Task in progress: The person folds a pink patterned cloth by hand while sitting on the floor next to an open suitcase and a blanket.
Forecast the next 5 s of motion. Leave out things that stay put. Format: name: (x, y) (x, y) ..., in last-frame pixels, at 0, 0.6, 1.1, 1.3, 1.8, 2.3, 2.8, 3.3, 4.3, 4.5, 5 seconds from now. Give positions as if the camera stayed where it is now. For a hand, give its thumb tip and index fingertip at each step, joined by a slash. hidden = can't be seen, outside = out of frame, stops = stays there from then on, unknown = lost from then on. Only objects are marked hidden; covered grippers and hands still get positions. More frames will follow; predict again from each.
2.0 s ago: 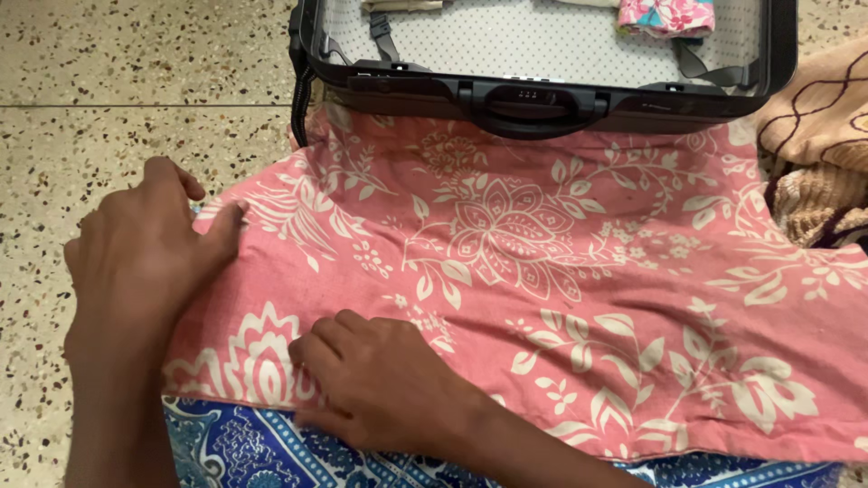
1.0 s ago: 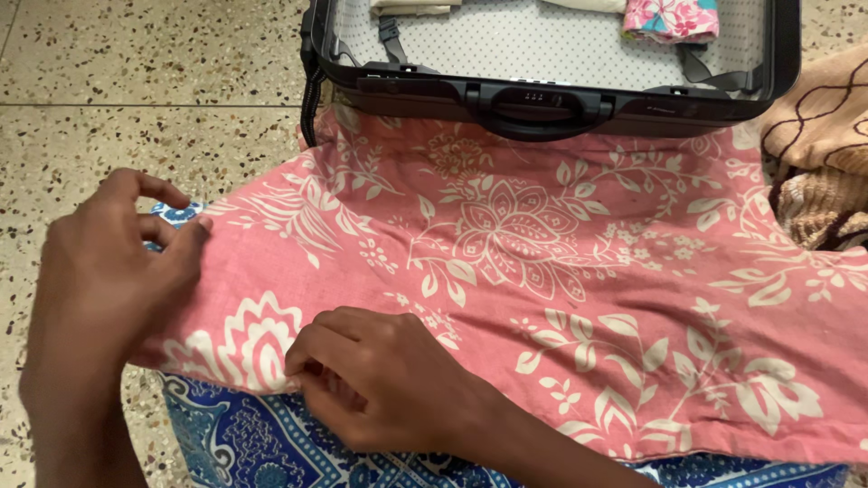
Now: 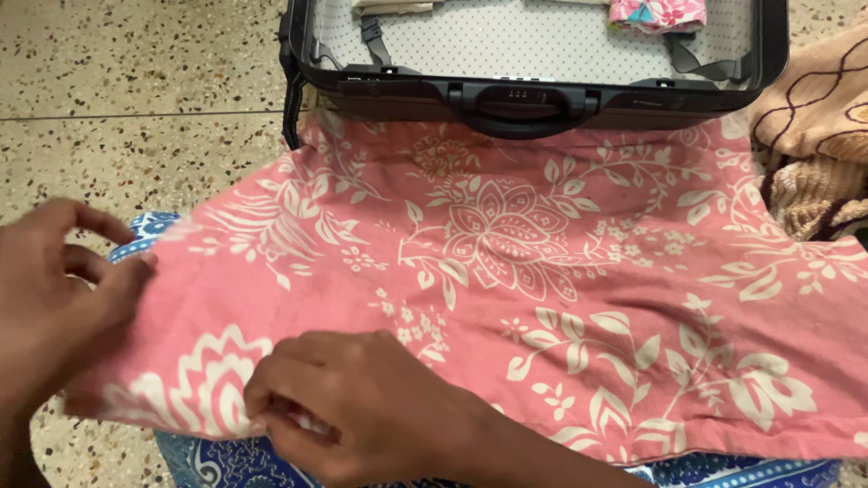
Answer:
left hand: (153, 258)/(121, 233) (333, 181)/(310, 129) (299, 212)/(277, 171) (320, 188)/(314, 135) (366, 260)/(359, 207) (354, 249)/(343, 202) (320, 149)/(299, 137) (304, 157)/(289, 162) (272, 143)/(269, 148) (286, 146)/(284, 159) (287, 140)/(282, 144)
right hand: (273, 426)/(267, 413) (391, 272)/(387, 254) (407, 271)/(406, 253) (403, 281)/(402, 247) (396, 299)/(392, 263) (437, 283)/(427, 243) (431, 292)/(413, 262) (429, 288)/(417, 260) stops

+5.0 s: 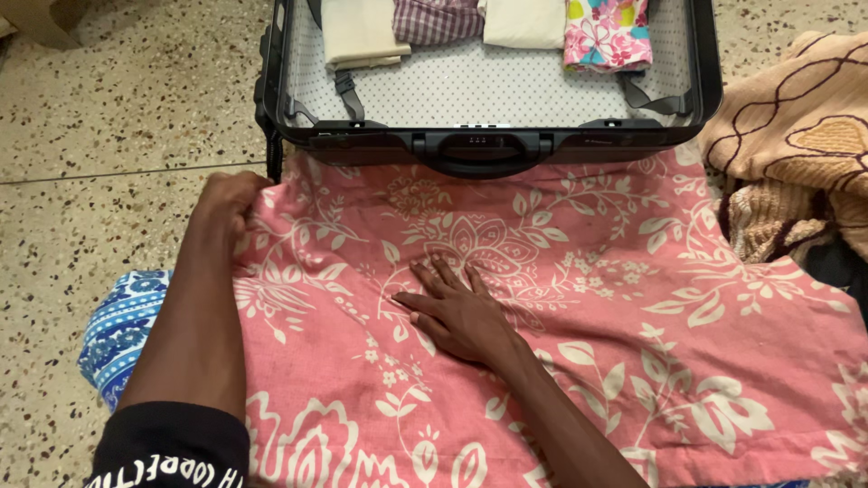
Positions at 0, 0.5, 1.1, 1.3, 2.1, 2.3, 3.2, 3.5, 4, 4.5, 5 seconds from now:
left hand: (266, 187)/(261, 192) (270, 169)/(264, 179) (243, 156)/(240, 149) (242, 158)/(236, 158) (374, 272)/(368, 190) (397, 246)/(381, 180) (450, 237)/(420, 181) (451, 242)/(422, 185) (449, 240)/(418, 184) (445, 241)/(415, 186) (447, 247)/(429, 191)
right hand: (413, 319)/(400, 295) (414, 320)/(402, 296) (414, 317)/(400, 294) (415, 315)/(400, 290) (477, 247)/(484, 201) (493, 236)/(501, 190) (486, 229)/(497, 182) (479, 236)/(488, 189) (498, 229)/(511, 181) (535, 199)/(548, 171) (579, 203)/(593, 192)

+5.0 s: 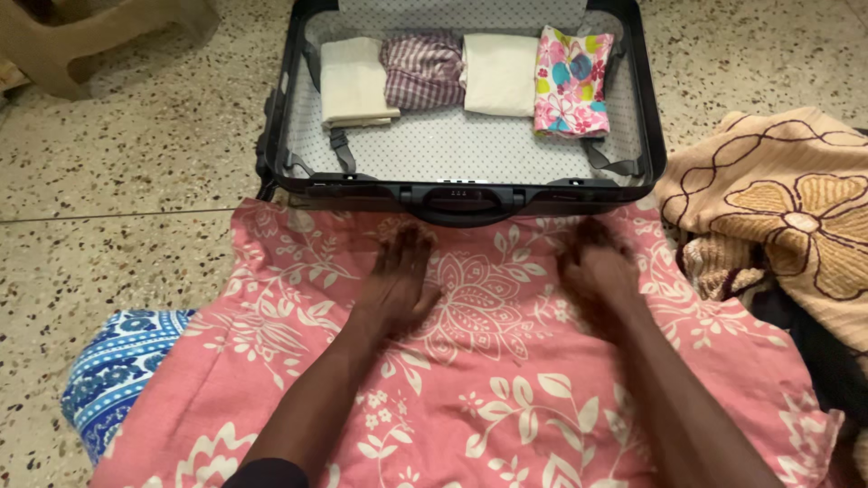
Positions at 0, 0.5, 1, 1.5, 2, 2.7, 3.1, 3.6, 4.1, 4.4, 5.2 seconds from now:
pink floral patterned cloth: (454, 350) (456, 348) (448, 347) (450, 350) (448, 347) (457, 350) (453, 353) (452, 353) (443, 343) (447, 339) (474, 291)
left hand: (440, 289)/(424, 235) (441, 294)/(424, 240) (566, 364)/(553, 301) (585, 375)/(574, 353) (671, 479)/(666, 446) (647, 482)/(642, 457) (659, 484)/(644, 470) (522, 464)/(524, 434) (362, 462)/(347, 475) (340, 456)/(327, 461) (178, 319)/(180, 321)
right hand: (563, 250)/(574, 241) (572, 260)/(588, 225) (570, 300)/(573, 262) (597, 366)/(593, 326) (844, 485)/(801, 418) (831, 399)/(805, 370) (829, 374)/(812, 369) (864, 387)/(847, 343) (865, 332)/(860, 297) outside outside/(861, 271)

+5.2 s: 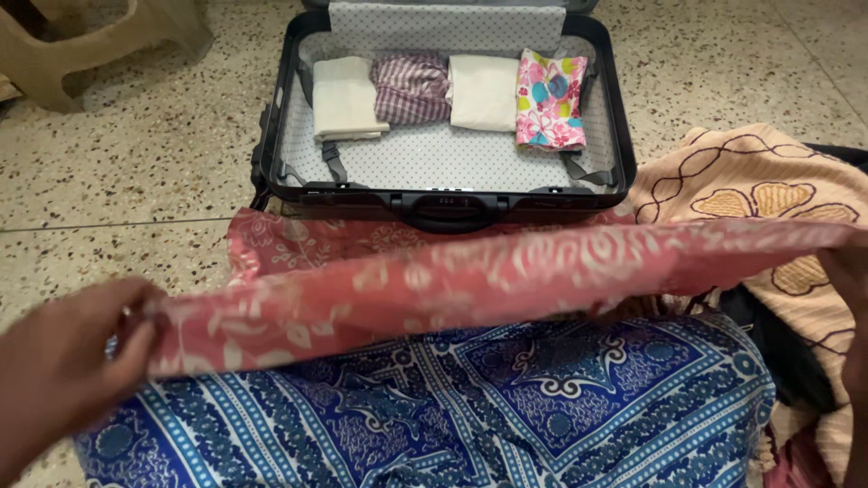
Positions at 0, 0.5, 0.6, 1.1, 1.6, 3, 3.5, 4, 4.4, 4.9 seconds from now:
pink floral patterned cloth: (454, 282) (461, 263) (460, 260) (453, 261) (448, 262) (439, 269) (435, 265) (452, 254) (455, 172) (445, 204)
left hand: (161, 313)/(163, 316) (182, 241)/(182, 228) (174, 234)/(177, 224) (161, 224)/(168, 228) (241, 203)/(223, 201) (240, 257)/(245, 249) (239, 237)/(237, 242) (170, 169)/(176, 172) (81, 99)/(93, 110) (129, 110)/(147, 119)
right hand: (832, 261)/(812, 259) (776, 221)/(763, 226) (775, 222)/(765, 226) (752, 221)/(743, 218) (672, 220)/(670, 220) (627, 260)/(644, 266) (638, 240)/(644, 242) (748, 214)/(740, 221) (806, 186)/(828, 185) (768, 173)/(790, 167)

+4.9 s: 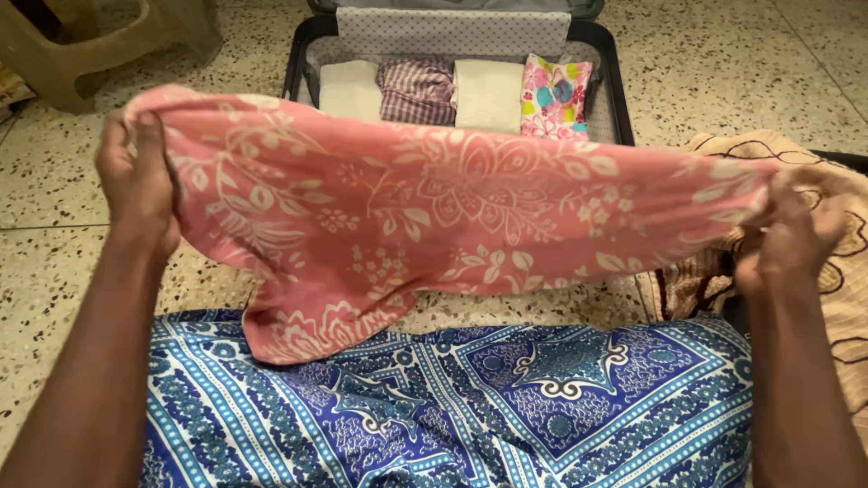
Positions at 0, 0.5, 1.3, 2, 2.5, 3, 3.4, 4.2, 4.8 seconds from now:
pink floral patterned cloth: (448, 210) (448, 237) (443, 212) (471, 204) (444, 217) (457, 208) (461, 229) (463, 298) (469, 231)
left hand: (139, 113)/(156, 123) (249, 230)/(238, 242) (173, 145)/(186, 137) (124, 105)/(135, 111) (152, 141)/(162, 140) (128, 129)/(149, 144) (138, 142)/(144, 160) (171, 265)/(148, 284) (105, 206)/(113, 220)
right hand: (778, 182)/(800, 176) (668, 237)/(675, 238) (751, 194)/(774, 178) (820, 203)/(856, 186) (725, 237)/(708, 230) (806, 207)/(812, 202) (809, 210)/(818, 206) (764, 294)/(770, 286) (808, 258)/(809, 245)

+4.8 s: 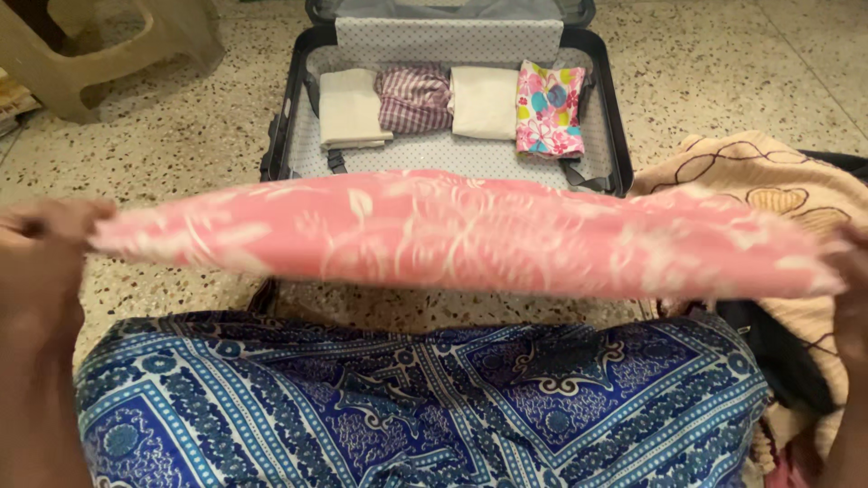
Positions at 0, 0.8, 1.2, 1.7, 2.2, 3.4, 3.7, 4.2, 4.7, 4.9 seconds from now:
pink floral patterned cloth: (464, 237) (470, 303) (477, 278) (464, 366) (486, 361) (482, 361) (481, 365) (480, 368) (481, 364) (483, 360)
left hand: (112, 219)/(119, 233) (161, 264)/(135, 279) (130, 212)/(120, 239) (100, 351)/(79, 367) (476, 378)/(443, 326) (262, 358)/(310, 304) (185, 382)/(257, 332) (408, 374)/(391, 326) (417, 325)/(393, 318) (442, 306)/(417, 290)
right hand: (795, 258)/(796, 245) (783, 290)/(780, 286) (794, 166)/(789, 163) (803, 343)/(788, 336) (541, 328)/(536, 302) (452, 434)/(420, 401) (428, 445)/(414, 420) (501, 372)/(515, 333) (587, 292)/(587, 287) (563, 292)/(572, 292)

